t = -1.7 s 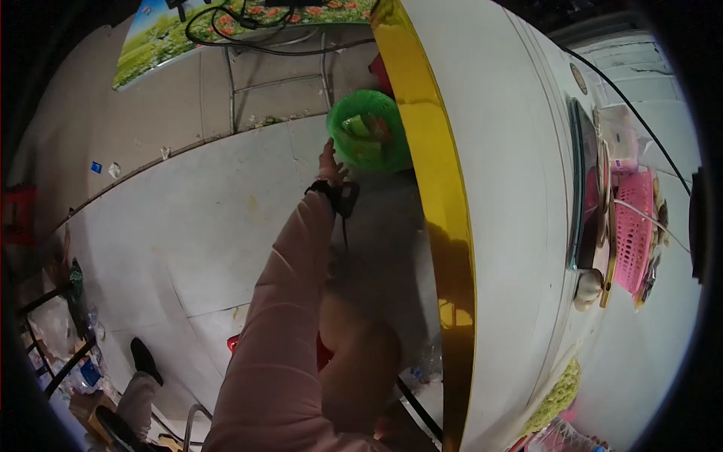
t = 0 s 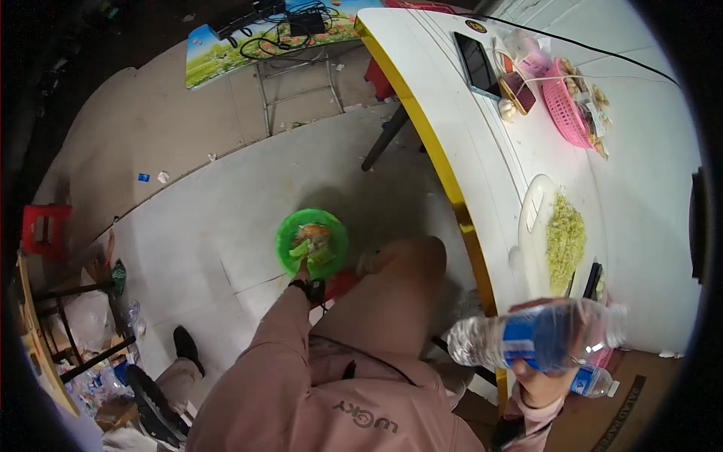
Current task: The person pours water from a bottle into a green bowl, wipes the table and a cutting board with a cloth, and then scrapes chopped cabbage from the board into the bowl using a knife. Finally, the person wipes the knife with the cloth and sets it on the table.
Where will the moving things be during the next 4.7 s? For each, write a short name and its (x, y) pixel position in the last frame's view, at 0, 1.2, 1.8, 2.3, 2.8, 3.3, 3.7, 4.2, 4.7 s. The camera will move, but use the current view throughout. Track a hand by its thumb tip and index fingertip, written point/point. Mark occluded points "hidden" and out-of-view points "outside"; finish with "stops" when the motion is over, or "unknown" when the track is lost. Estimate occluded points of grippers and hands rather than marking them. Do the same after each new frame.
clear water bottle with blue label: (535, 337) (365, 282) (363, 271) (363, 271) (362, 272) (362, 268) (361, 266) (362, 260) (320, 254)
left hand: (308, 264)/(307, 250) (311, 251)/(316, 247) (322, 270)/(318, 246) (305, 232)/(308, 245) (325, 256)/(325, 239) (313, 243)/(315, 242) (303, 230)/(303, 239) (345, 280)/(337, 227) (331, 285)/(315, 239)
right hand: (508, 359)/(554, 301) (372, 305)/(372, 263) (371, 293)/(371, 253) (369, 294)/(370, 255) (369, 295)/(371, 254) (372, 291)/(374, 251) (366, 290)/(372, 247) (350, 278)/(367, 235) (381, 240)/(368, 228)

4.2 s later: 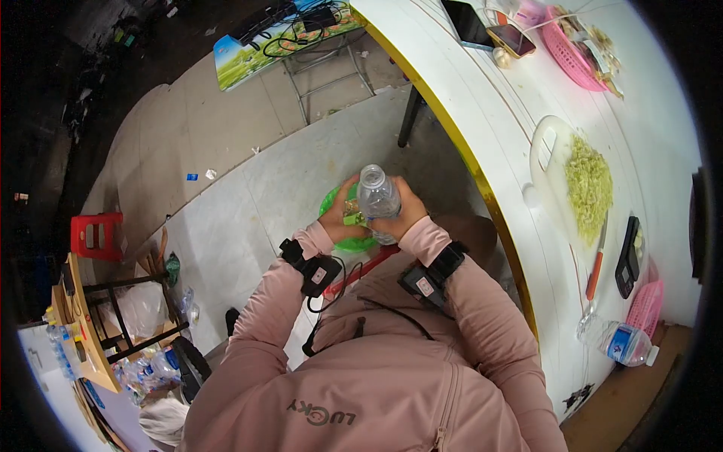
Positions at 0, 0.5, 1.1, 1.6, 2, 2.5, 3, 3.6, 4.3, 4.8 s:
clear water bottle with blue label: (380, 206) (344, 206) (319, 234) (315, 236) (314, 235) (309, 235) (311, 231) (310, 228) (320, 222) (314, 241)
left hand: (368, 228)/(360, 182) (355, 233)/(339, 193) (313, 253)/(316, 216) (304, 258)/(310, 218) (306, 256)/(309, 218) (300, 254)/(307, 217) (303, 252)/(309, 214) (303, 251)/(304, 212) (327, 253)/(311, 208) (329, 265)/(309, 224)
right hand: (369, 223)/(383, 183) (393, 184)/(383, 177) (367, 203)/(358, 202) (345, 216)/(345, 216) (358, 204)/(355, 214) (346, 223)/(342, 217) (360, 197)/(361, 210) (354, 202)/(352, 196) (354, 190)/(358, 184) (353, 228)/(351, 197)

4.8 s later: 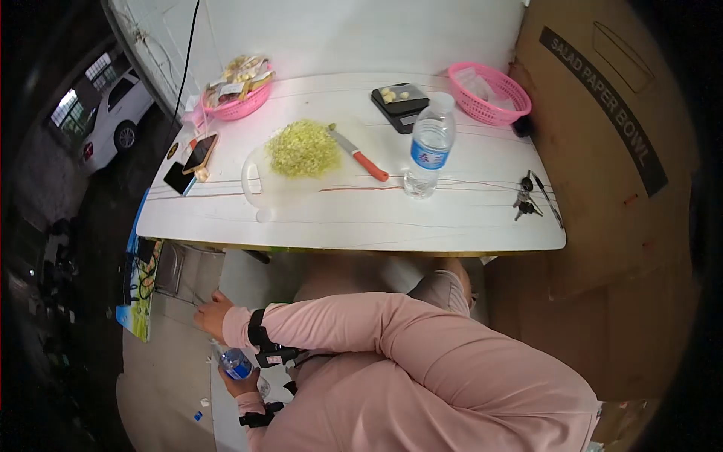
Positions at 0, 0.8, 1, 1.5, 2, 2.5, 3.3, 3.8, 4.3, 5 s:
clear water bottle with blue label: (235, 363) (241, 348) (240, 350) (248, 331) (251, 333) (244, 338) (359, 262) (558, 124) (545, 127) (547, 128)
white bottle cap: (263, 216) (242, 248) (238, 255) (224, 279) (233, 301) (245, 307) (382, 227) (577, 93) (562, 96) (564, 97)
left hand: (257, 367)/(224, 357) (266, 359)/(230, 348) (266, 359)/(230, 348) (268, 342)/(233, 328) (266, 341)/(232, 322) (247, 348)/(223, 330) (367, 292)/(325, 239) (304, 274)/(296, 253) (274, 282)/(271, 268) (347, 228)/(348, 215)
right hand: (219, 335)/(203, 324) (263, 219)/(262, 216) (258, 215)/(258, 213) (232, 277)/(219, 269) (242, 306)/(234, 298) (235, 308)/(264, 306) (380, 282)/(391, 222) (552, 112)/(567, 112) (541, 118)/(556, 122) (439, 122)/(455, 97)

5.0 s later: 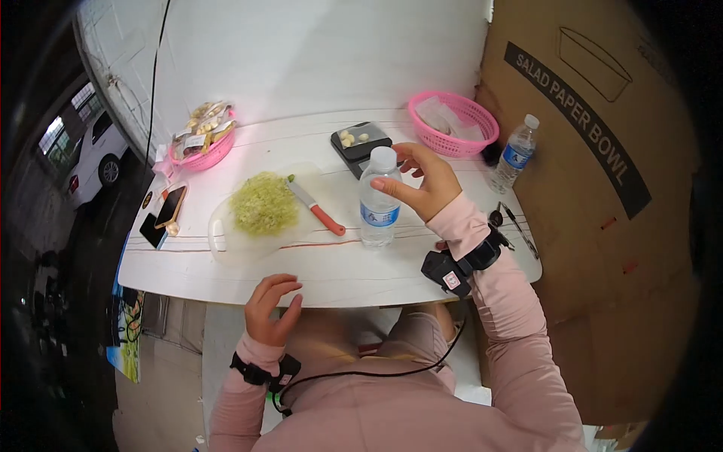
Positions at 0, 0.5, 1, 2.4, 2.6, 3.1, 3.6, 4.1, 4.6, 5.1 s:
clear water bottle with blue label: (380, 201) (375, 207) (365, 235) (337, 304) (339, 290) (417, 270) (469, 263) (398, 300) (351, 332) (350, 328)
white bottle cap: (383, 158) hidden hidden (396, 246) (394, 246) (387, 246) (387, 246) (387, 246) (387, 246) hidden
left hand: (295, 296)/(295, 285) (377, 246)/(349, 197) (398, 247)/(375, 206) (339, 327)/(335, 273) (350, 310)/(336, 258) (375, 282)/(352, 218) (274, 233)/(265, 214) (168, 265)/(158, 261) (182, 258)/(161, 255) (185, 258)/(162, 255)
right hand: (376, 186)/(397, 151) (367, 168)/(391, 161) (369, 190)/(399, 192) (401, 259)/(398, 231) (377, 290)/(371, 242) (370, 298)/(393, 252) (396, 303)/(438, 226) (346, 312)/(345, 242) (318, 333)/(308, 268) (313, 352)/(286, 278)

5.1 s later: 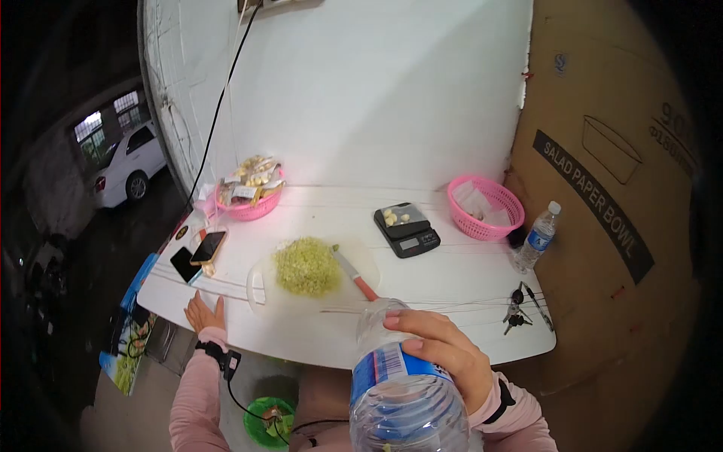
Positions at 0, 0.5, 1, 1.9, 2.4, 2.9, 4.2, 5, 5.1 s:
clear water bottle with blue label: (404, 384) (449, 340) (491, 308) (539, 306) hidden hidden (593, 293) (582, 290) (582, 289)
right hand: (396, 397)/(403, 339) (420, 363)/(465, 291) (451, 334)/(512, 250) (484, 341)/(575, 245) unknown

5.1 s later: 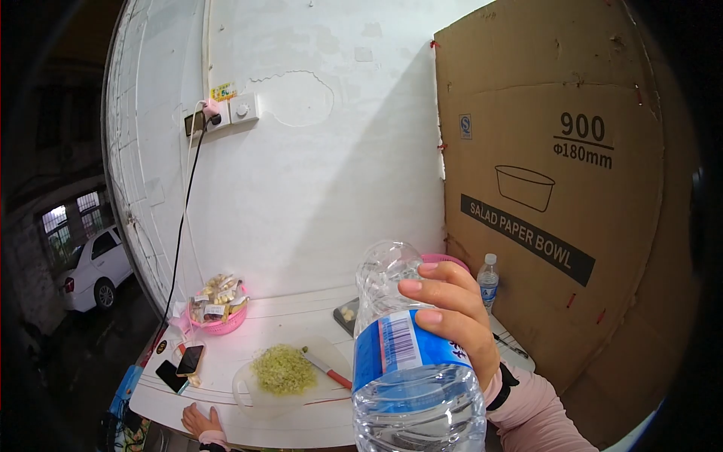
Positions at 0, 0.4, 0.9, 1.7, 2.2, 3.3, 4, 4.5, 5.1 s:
clear water bottle with blue label: (413, 349) (410, 344) (420, 344) (415, 346) (413, 347) (324, 427) (342, 433) (354, 445) outside
white bottle cap: hidden hidden hidden hidden hidden (395, 379) (378, 387) (361, 411) (363, 428)
left hand: (212, 413)/(193, 406) (212, 412)/(193, 406) (212, 413)/(193, 406) (212, 413)/(194, 407) (211, 413)/(193, 407) (346, 448)/(318, 405) (359, 446)/(335, 414) outside/(351, 423) outside/(352, 433)

